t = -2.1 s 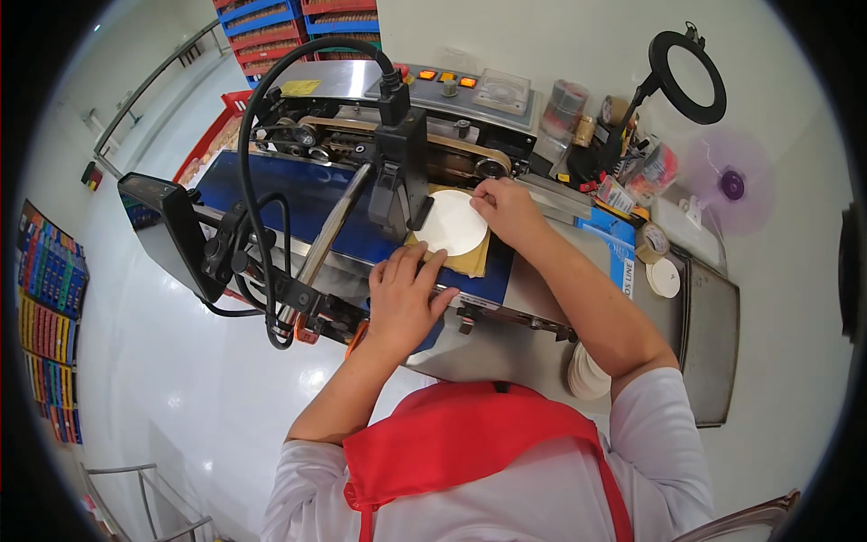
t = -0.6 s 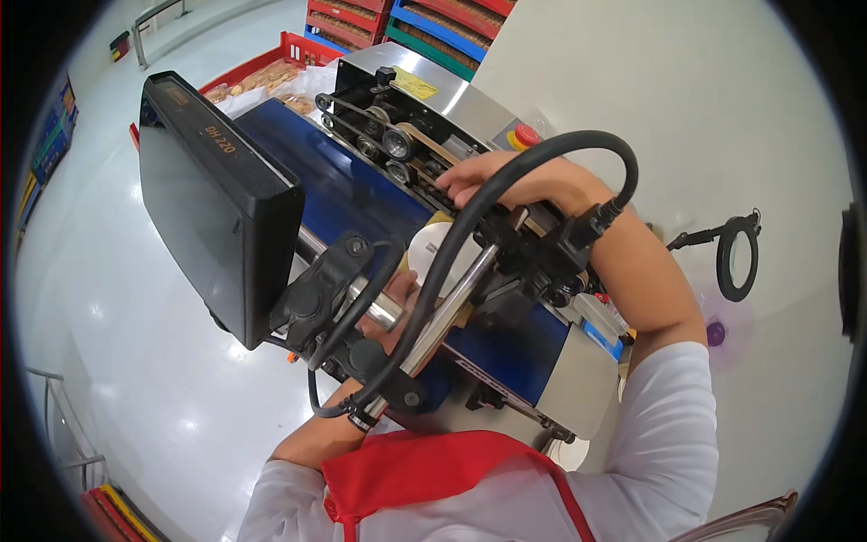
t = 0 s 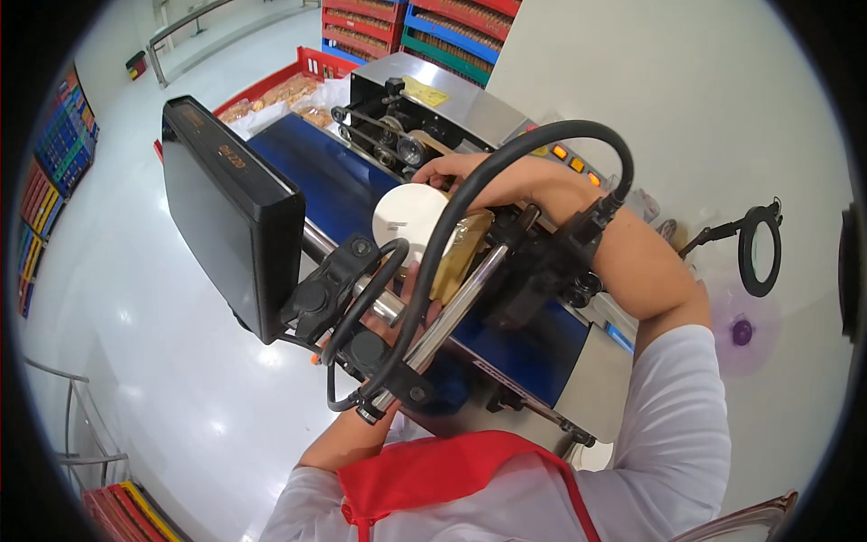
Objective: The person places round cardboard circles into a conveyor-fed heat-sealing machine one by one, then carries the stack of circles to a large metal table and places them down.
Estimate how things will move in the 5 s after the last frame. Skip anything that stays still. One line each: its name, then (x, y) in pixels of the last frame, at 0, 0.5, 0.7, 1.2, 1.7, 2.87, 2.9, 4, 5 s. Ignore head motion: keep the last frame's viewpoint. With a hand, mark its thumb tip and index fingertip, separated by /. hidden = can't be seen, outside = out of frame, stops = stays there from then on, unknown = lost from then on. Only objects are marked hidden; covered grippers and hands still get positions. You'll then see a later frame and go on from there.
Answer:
yellow padded envelope: (447, 244) (642, 203) (619, 382) (594, 377) (594, 377) (601, 384) (600, 384) (554, 353) (515, 323)
white cardboard circle: (412, 222) (659, 159) (631, 352) (673, 395) (661, 401) stops
white cardboard circle: hidden (597, 453) (597, 453) (597, 453) (597, 453) (608, 374) (608, 375) (563, 340) (523, 307)
left hand: (439, 303)/(413, 266) (441, 380)/(438, 351) (509, 429)/(529, 417) (544, 436)/(569, 426) (535, 474)/(559, 472) (576, 424)/(597, 407) (576, 424)/(597, 406) (534, 393)/(553, 372) (498, 372)/(509, 342)
right hand: (446, 222)/(416, 187) (668, 187)/(667, 151) (638, 355)/(635, 315) (673, 402)/(676, 395) (615, 422)/(623, 406) (622, 366)/(626, 355) (622, 366)/(626, 356) (576, 323)/(584, 321) (540, 291)/(544, 288)

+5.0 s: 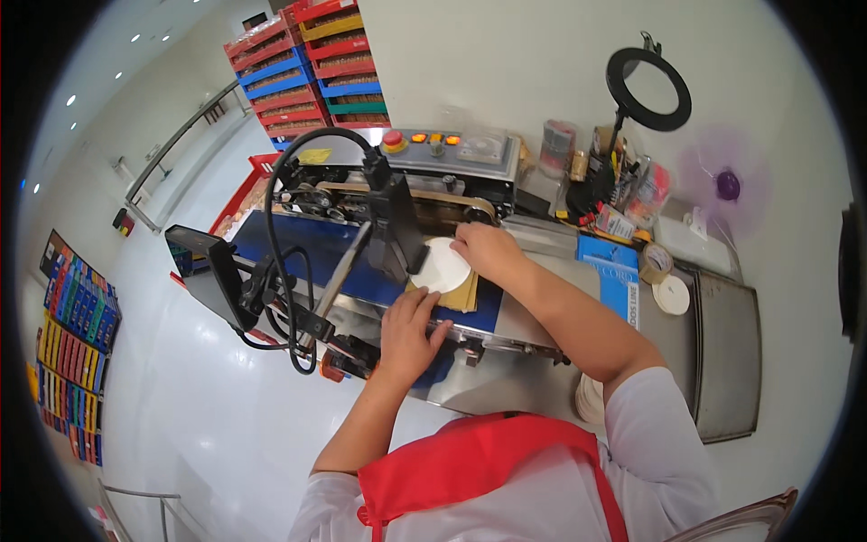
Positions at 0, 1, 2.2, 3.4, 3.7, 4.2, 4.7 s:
yellow padded envelope: (446, 280) (403, 268) (425, 80) (679, 317) (683, 318) (675, 318) (637, 285)
white cardboard circle: (439, 264) (401, 257) (407, 58) (742, 290) (743, 301) (735, 303) (715, 282)
left hand: (445, 324)/(435, 295) (416, 313)/(397, 285) (431, 345)/(412, 329) (634, 352)/(614, 289) (630, 363)/(607, 294) (631, 364)/(604, 296) (601, 334)/(562, 281)
right hand: (455, 246)/(463, 243) (436, 165)/(434, 164) (425, 50)/(419, 33) (758, 236)/(745, 202) (761, 253)/(749, 221) (750, 260)/(742, 227) (729, 243)/(715, 220)

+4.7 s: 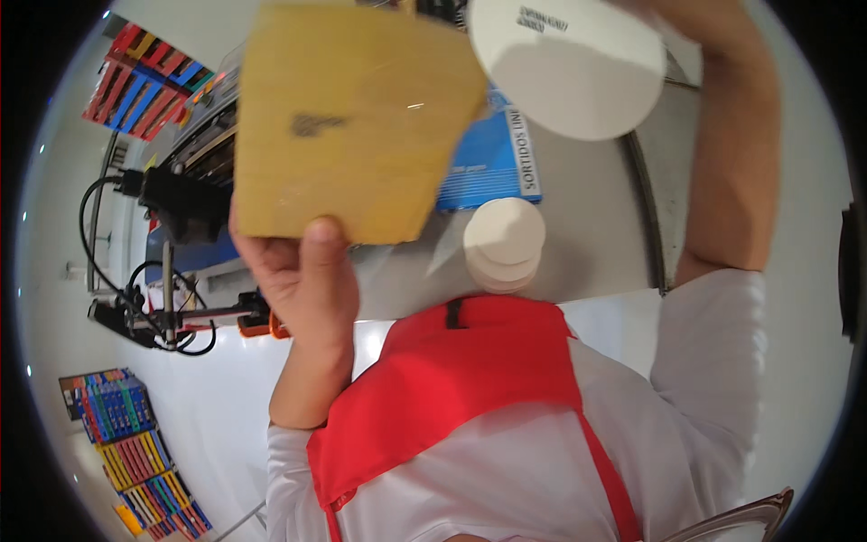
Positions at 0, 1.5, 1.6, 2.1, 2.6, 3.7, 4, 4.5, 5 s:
yellow padded envelope: (352, 125) (332, 213) (335, 210) (335, 210) (335, 210) (335, 210) (335, 210) (328, 200) (296, 196)
white cardboard circle: (569, 57) (573, 107) stops
white cardboard circle: (507, 232) (504, 232) (506, 226) (502, 177) (496, 185) (274, 201) (268, 221) (245, 224) (230, 213)
blue cloth: (278, 293) (278, 293) (278, 293) (306, 278) (283, 256) (259, 278) (277, 285) stops
left hand: (318, 224)/(256, 181) (336, 272)/(291, 241) (337, 291)/(310, 272) (283, 281)/(286, 288) (220, 232)/(225, 217) (240, 281)/(226, 272) (315, 320)/(301, 308) (321, 238)/(310, 219) (293, 234)/(282, 218)
right hand: outside (531, 198)/(532, 191) (545, 195)/(544, 191) (556, 121)/(550, 127) (559, 134)/(554, 145) (389, 137)/(385, 122) (358, 161)/(354, 145) (348, 153)/(350, 144) (313, 151)/(312, 147)

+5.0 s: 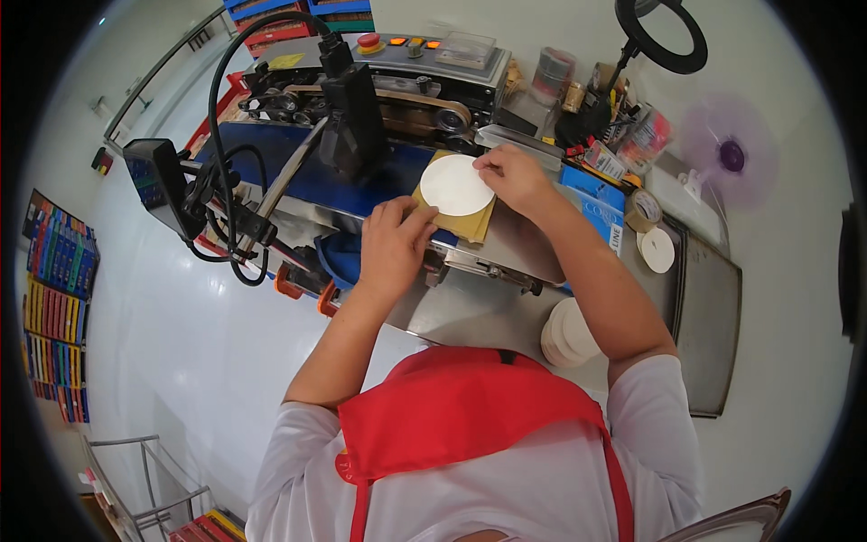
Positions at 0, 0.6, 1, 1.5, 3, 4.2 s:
yellow padded envelope: (455, 201) (424, 192) (406, 185) (386, 185) (323, 100) (523, 225)
white cardboard circle: (457, 184) (422, 176) (404, 169) (382, 165) (303, 76) (658, 249)
left hand: (430, 231)/(432, 210) (402, 227)/(397, 200) (387, 222)/(377, 195) (372, 218)/(356, 190) (350, 219)/(309, 194) (495, 282)/(501, 253)
right hand: (483, 173)/(479, 168) (455, 166)/(446, 155) (437, 160)/(427, 149) (425, 146)/(415, 130) (320, 66)/(315, 53) (621, 269)/(633, 252)

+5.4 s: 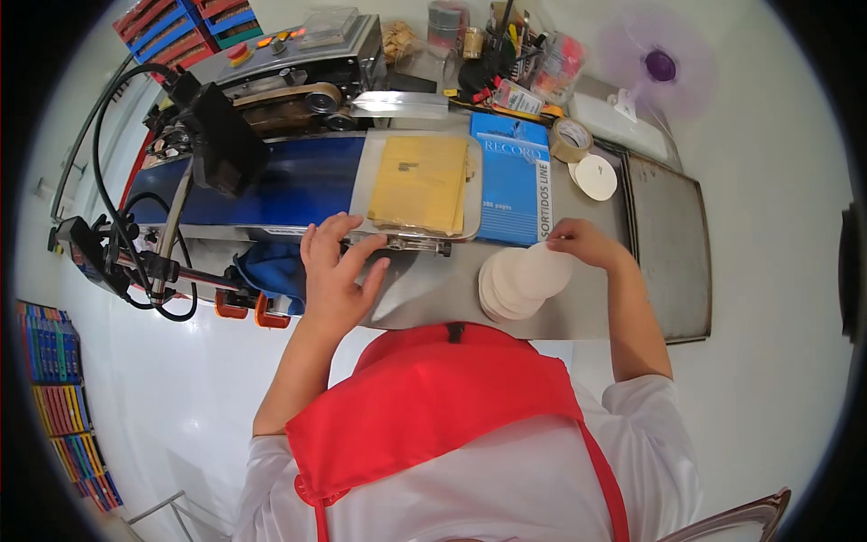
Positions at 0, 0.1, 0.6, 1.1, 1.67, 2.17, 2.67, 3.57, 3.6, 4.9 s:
yellow padded envelope: (420, 184) (420, 184) (427, 193) (422, 187) (377, 181) (339, 177) (313, 178) (279, 182) (276, 182) (229, 171)
white cardboard circle: (542, 270) (551, 249) (408, 172) (405, 175) (359, 168) (320, 166) (293, 168) (248, 172) (244, 172) (188, 178)
left hand: (377, 261)/(376, 237) (375, 259)/(374, 234) (398, 231)/(398, 202) (395, 226)/(396, 204) (354, 220)/(352, 198) (318, 216)/(313, 195) (302, 221)/(287, 194) (277, 221)/(254, 200) (276, 222)/(253, 200) (253, 222)/(213, 210)
right hand: (551, 243)/(550, 239) (560, 225)/(554, 220) (447, 171)/(449, 147) (443, 185)/(444, 158) (396, 177)/(394, 149) (356, 174)/(356, 146) (331, 174)/(328, 145) (298, 169)/(295, 144) (298, 167)/(293, 143) (211, 153)/(187, 145)

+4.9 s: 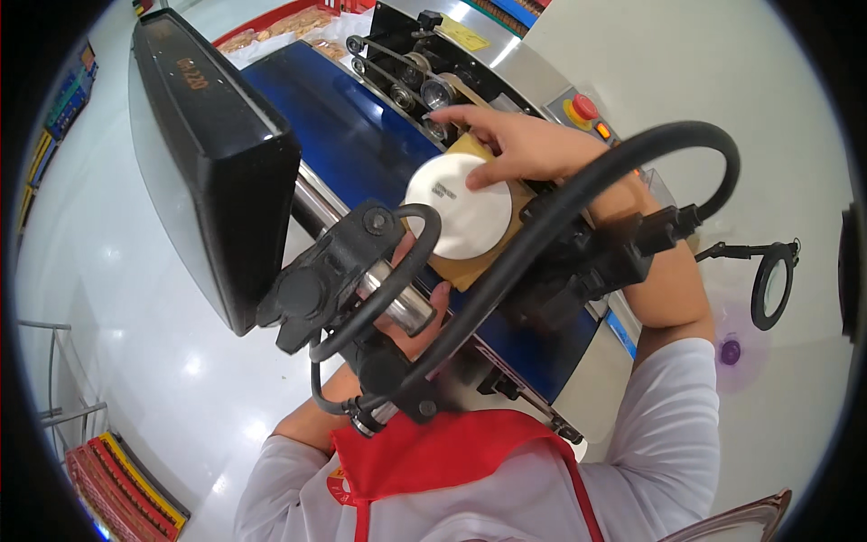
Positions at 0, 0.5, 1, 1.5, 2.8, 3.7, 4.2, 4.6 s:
yellow padded envelope: (473, 221) (749, 185) (725, 466) (637, 412) (589, 387) (595, 381) (591, 375) (573, 353)
white cardboard circle: (458, 206) (806, 202) (750, 522) (709, 435) (655, 418) stops
white cardboard circle: (566, 453) (566, 453) (566, 453) (566, 453) (580, 452) (616, 401) (613, 394) (595, 372)
left hand: (449, 296)/(413, 238) (481, 410)/(510, 414) (680, 522)/(737, 452) (607, 424)/(624, 394) (528, 407)/(559, 388) (554, 397)/(565, 384) (555, 390)/(563, 375) (534, 369)/(538, 350)
right hand: (477, 181)/(440, 118) (807, 192)/(817, 146) unknown

